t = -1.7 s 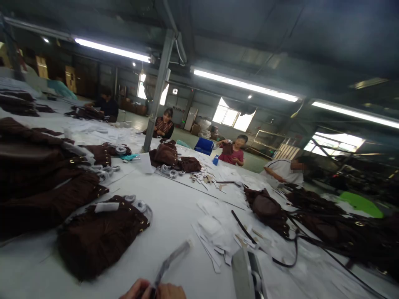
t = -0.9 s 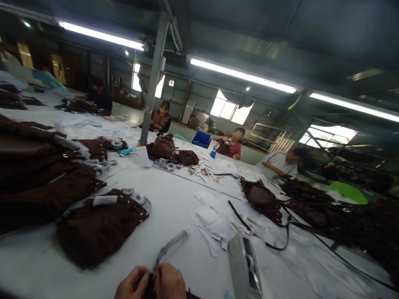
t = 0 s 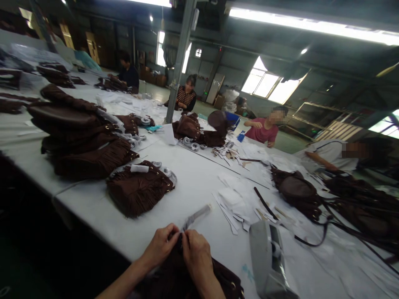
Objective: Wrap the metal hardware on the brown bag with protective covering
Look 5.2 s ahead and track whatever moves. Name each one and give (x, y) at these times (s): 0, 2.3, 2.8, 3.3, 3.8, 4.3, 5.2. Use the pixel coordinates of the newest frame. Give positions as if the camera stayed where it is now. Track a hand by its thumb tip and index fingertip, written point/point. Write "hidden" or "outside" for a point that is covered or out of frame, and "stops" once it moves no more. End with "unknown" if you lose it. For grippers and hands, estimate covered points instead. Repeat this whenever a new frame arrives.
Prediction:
brown fringed bag: (184, 281) (219, 288) (206, 293) (206, 293) (206, 293) outside outside
bag strap in translucent white wrap: (192, 219) (231, 254) (226, 250) (228, 254) (231, 257) (276, 273) (268, 294)
left hand: (179, 233)/(180, 237) (195, 261)/(193, 263) (192, 259)/(191, 259) (191, 261)/(190, 256) (192, 260)/(191, 257) (277, 276)/(271, 274) (261, 288)/(257, 295)
right hand: (187, 234)/(184, 240) (268, 244)/(264, 238) (271, 240)/(263, 238) (271, 244)/(267, 243) (279, 251)/(270, 250) (308, 270)/(280, 262) (288, 278)/(277, 255)

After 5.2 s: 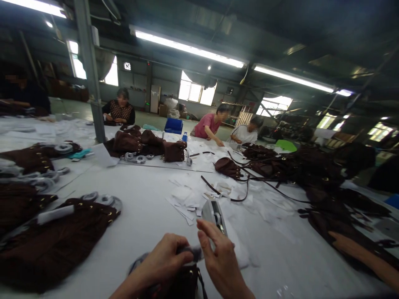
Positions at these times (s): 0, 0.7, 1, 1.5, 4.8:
brown fringed bag: (175, 285) (160, 287) (159, 285) (159, 281) hidden
bag strap in translucent white wrap: (192, 253) (165, 250) (164, 244) (168, 231) hidden
left hand: (189, 253)/(188, 261) (162, 253)/(156, 256) (165, 245)/(159, 252) (164, 235)/(158, 246) unknown
right hand: (199, 232)/(195, 220) (173, 241)/(178, 251) (166, 231)/(178, 244) (176, 205)/(172, 220) unknown

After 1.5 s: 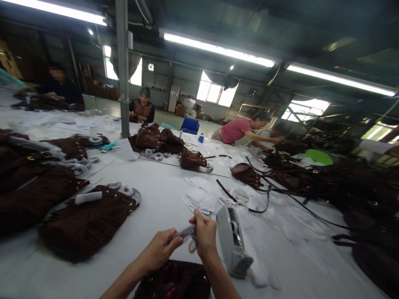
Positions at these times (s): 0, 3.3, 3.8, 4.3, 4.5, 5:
brown fringed bag: (176, 282) hidden hidden outside outside outside
bag strap in translucent white wrap: (186, 233) hidden hidden (170, 272) (174, 272) (173, 266)

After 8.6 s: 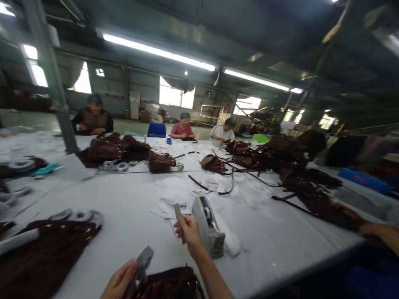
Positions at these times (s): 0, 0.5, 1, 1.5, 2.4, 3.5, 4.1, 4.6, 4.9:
brown fringed bag: (170, 285) outside outside outside outside outside outside outside outside
bag strap in translucent white wrap: (144, 260) (136, 267) (136, 271) (138, 286) (141, 267) (138, 277) (136, 277) (133, 276) (128, 278)
white and tan cardboard strip: (179, 218) (152, 268) (146, 276) (136, 281) hidden (135, 266) (132, 268) (130, 268) (127, 271)
left hand: (137, 260)/(144, 277) (131, 263)/(141, 279) (129, 273)/(139, 289) (131, 290)/(141, 298) (136, 279)/(143, 263) (134, 271)/(138, 275) (131, 273)/(134, 275) (127, 274)/(132, 277) (125, 269)/(129, 273)
right hand: (177, 214)/(174, 221) (155, 270)/(156, 288) (144, 278)/(143, 294) (143, 283)/(137, 296) (141, 275)/(140, 260) (139, 279)/(139, 279) (138, 286)/(141, 276) (134, 284)/(137, 274) (137, 295)/(142, 275)

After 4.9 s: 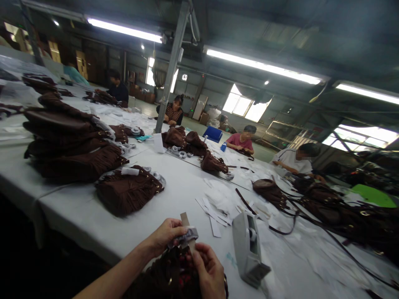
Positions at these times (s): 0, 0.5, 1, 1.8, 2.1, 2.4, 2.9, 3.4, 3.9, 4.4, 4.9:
brown fringed bag: (175, 278) (175, 277) (176, 278) (171, 283) (171, 283) (172, 284) (172, 279) (172, 279) (170, 277) (167, 274) (167, 272)
bag strap in translucent white wrap: (189, 236) (188, 242) (187, 248) (185, 244) (186, 247) (188, 250) (187, 251) (185, 252) (184, 253) (181, 250) (179, 248)
white and tan cardboard strip: (188, 231) (193, 232) (192, 234) (190, 239) (190, 240) (192, 243) (191, 233) (187, 239) (188, 244) (185, 244) (182, 237)
left hand: (190, 228)/(188, 234) (199, 239)/(195, 241) (195, 237)/(189, 241) (188, 231)/(186, 241) (189, 233)/(185, 243) (192, 236)/(187, 245) (190, 246)/(191, 246) (188, 245)/(188, 241) (186, 245)/(187, 232) (181, 246)/(187, 231) (184, 240)/(185, 229)
right hand: (194, 251)/(194, 243) (197, 246)/(188, 241) (193, 238)/(194, 236) (192, 248)/(187, 238) (191, 252)/(187, 242) (192, 257)/(189, 249) (188, 252)/(186, 237) (194, 240)/(188, 239) (193, 250)/(184, 243) (194, 251)/(183, 240) (194, 259)/(183, 245)

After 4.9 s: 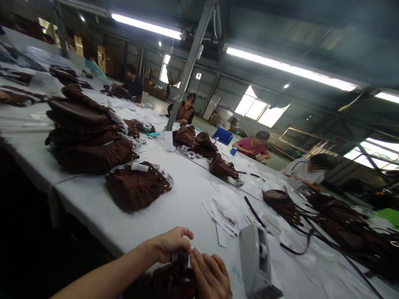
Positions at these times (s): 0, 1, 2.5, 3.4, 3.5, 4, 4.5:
brown fringed bag: (171, 283) (174, 281) (195, 289) (197, 288) (198, 290) (196, 293) (174, 290)
bag strap in translucent white wrap: (185, 258) (189, 253) (193, 256) stops
piece of clear tape: hidden hidden (270, 255) (281, 284) (279, 295) outside (199, 261)
left hand: (191, 250)/(192, 237) (188, 249)/(192, 241) (189, 251)/(191, 245) (192, 249)/(190, 246) (192, 249)/(189, 246) (190, 249)/(189, 245) (190, 250)/(190, 242)
right hand: (201, 273)/(190, 256) (194, 251)/(191, 244) (275, 259)/(271, 256) (287, 292)/(282, 295) outside outside (203, 265)/(196, 271)

